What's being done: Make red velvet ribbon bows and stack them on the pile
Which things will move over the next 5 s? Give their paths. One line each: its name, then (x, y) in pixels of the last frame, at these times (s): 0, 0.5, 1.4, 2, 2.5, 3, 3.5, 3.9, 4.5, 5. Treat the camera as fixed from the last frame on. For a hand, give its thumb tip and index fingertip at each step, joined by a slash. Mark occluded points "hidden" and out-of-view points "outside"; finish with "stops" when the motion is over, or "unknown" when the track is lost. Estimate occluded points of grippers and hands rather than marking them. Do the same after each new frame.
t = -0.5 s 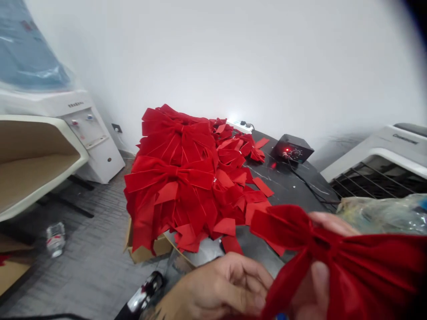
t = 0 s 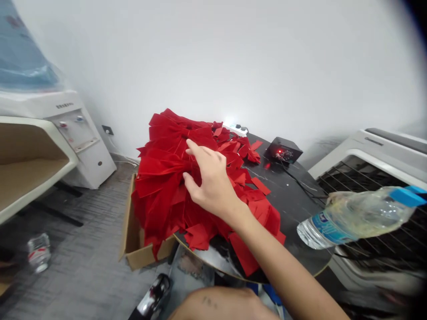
red velvet bow: (183, 165) (192, 162) stops
red velvet bow: (233, 154) (233, 154) (253, 152) (273, 150) (246, 250) (267, 235) (256, 228) (263, 232) (246, 227) (235, 232)
short red ribbon strip: hidden (262, 208) (270, 209) (291, 220) (276, 223) (284, 232) (313, 226) (290, 238) (314, 236) (283, 256)
right hand: (188, 172)/(184, 144) (268, 206)/(262, 195) (273, 218)/(267, 210) (280, 227)/(272, 226) (287, 229)/(281, 230) (293, 234)/(289, 239) (321, 238)/(323, 234) (286, 236)/(285, 228) (309, 245)/(309, 227) (293, 264)/(288, 239)

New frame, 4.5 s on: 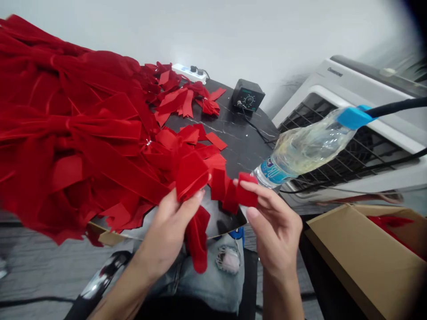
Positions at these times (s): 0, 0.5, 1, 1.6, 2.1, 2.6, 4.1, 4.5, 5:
red velvet bow: (192, 194) (176, 204) (167, 201) (184, 212) (185, 209) (197, 210) (209, 211) (213, 213) (200, 216)
short red ribbon strip: (248, 190) (213, 221) (217, 210) (217, 212) (217, 215) (224, 220) (204, 222) (214, 227) (204, 226)
left hand: (202, 189)/(206, 178) (207, 219)/(197, 200) (189, 199)/(187, 205) (215, 225)/(209, 218) (216, 212)/(208, 205) (232, 230)/(216, 211) (196, 217)/(186, 222) (206, 217)/(203, 220) (213, 237)/(212, 211)
right hand: (242, 201)/(245, 182) (222, 227)/(222, 201) (224, 228)/(220, 216) (229, 217)/(230, 213) (232, 217)/(238, 204) (239, 214)/(239, 211) (221, 222)/(222, 217) (223, 226)/(230, 217) (215, 221)/(216, 220)

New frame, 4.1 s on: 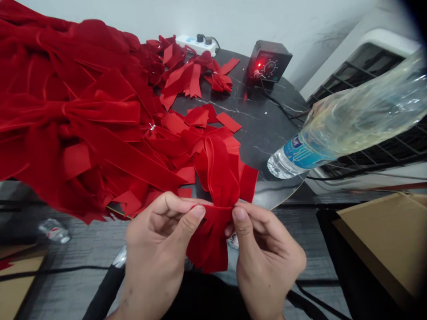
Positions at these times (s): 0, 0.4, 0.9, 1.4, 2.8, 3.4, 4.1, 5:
red velvet bow: (219, 200) (223, 202) (209, 205) (206, 201) (203, 203) (226, 201) (250, 202) (228, 200)
short red ribbon strip: (213, 212) (225, 217) (213, 216) (211, 211) hidden (229, 202) (250, 203) (231, 200)
left hand: (205, 205)/(194, 210) (216, 206)/(212, 209) (224, 227)/(222, 200) (217, 223)/(212, 213) (203, 240)/(221, 201) (222, 211)/(217, 212) (231, 230)/(225, 261) (226, 197)/(226, 186)
right hand: (234, 212)/(234, 206) (236, 216)/(243, 207) (227, 211)/(227, 210) (215, 202)/(223, 199) (222, 217)/(218, 213) (224, 213)/(236, 213) (243, 213)/(260, 199) (241, 220)/(235, 203)

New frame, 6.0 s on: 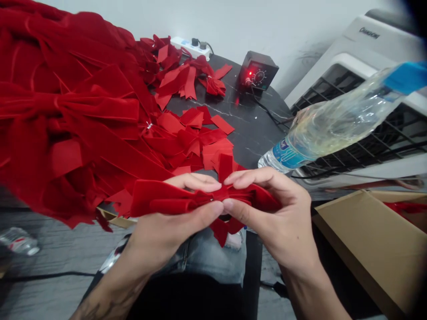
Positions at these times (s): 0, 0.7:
red velvet bow: (222, 196) (193, 180)
right hand: (222, 202)/(236, 185) (244, 217)/(256, 219)

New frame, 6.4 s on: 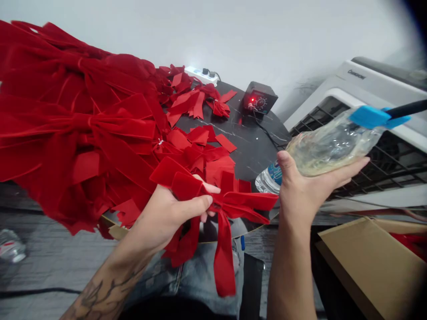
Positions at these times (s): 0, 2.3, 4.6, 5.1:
red velvet bow: (215, 201) (143, 108) (70, 99) (70, 99)
red velvet bow: (218, 106) hidden (227, 72) (250, 38)
short red ribbon strip: hidden hidden (249, 196) (251, 221)
left hand: (214, 197)/(215, 195) (143, 219)/(167, 222) (248, 67)/(241, 64) (269, 61)/(256, 75)

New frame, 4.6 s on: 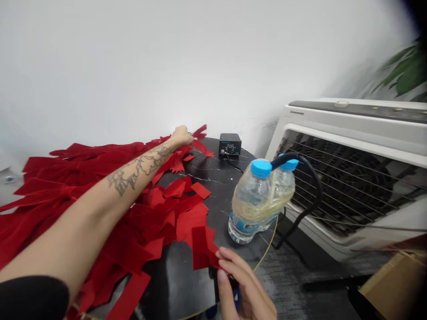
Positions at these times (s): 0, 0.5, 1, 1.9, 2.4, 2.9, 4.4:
red velvet bow: (192, 140) (154, 150) (155, 266) (139, 251) (147, 260) (153, 270) (167, 260)
short red ribbon strip: (213, 252) (170, 290) outside (168, 261) (177, 274) (186, 274) (159, 283)
left hand: (205, 134)/(201, 132) (166, 160)/(165, 165) (106, 290)/(132, 226) (154, 255)/(159, 239) (170, 267)/(165, 263) (179, 284)/(171, 264) (182, 288)/(186, 255)
right hand: (225, 269)/(220, 264) (191, 276)/(187, 272) (160, 281)/(173, 260) (187, 253)/(195, 250) (187, 287)/(181, 280) (193, 279)/(194, 272) (178, 271)/(180, 267)

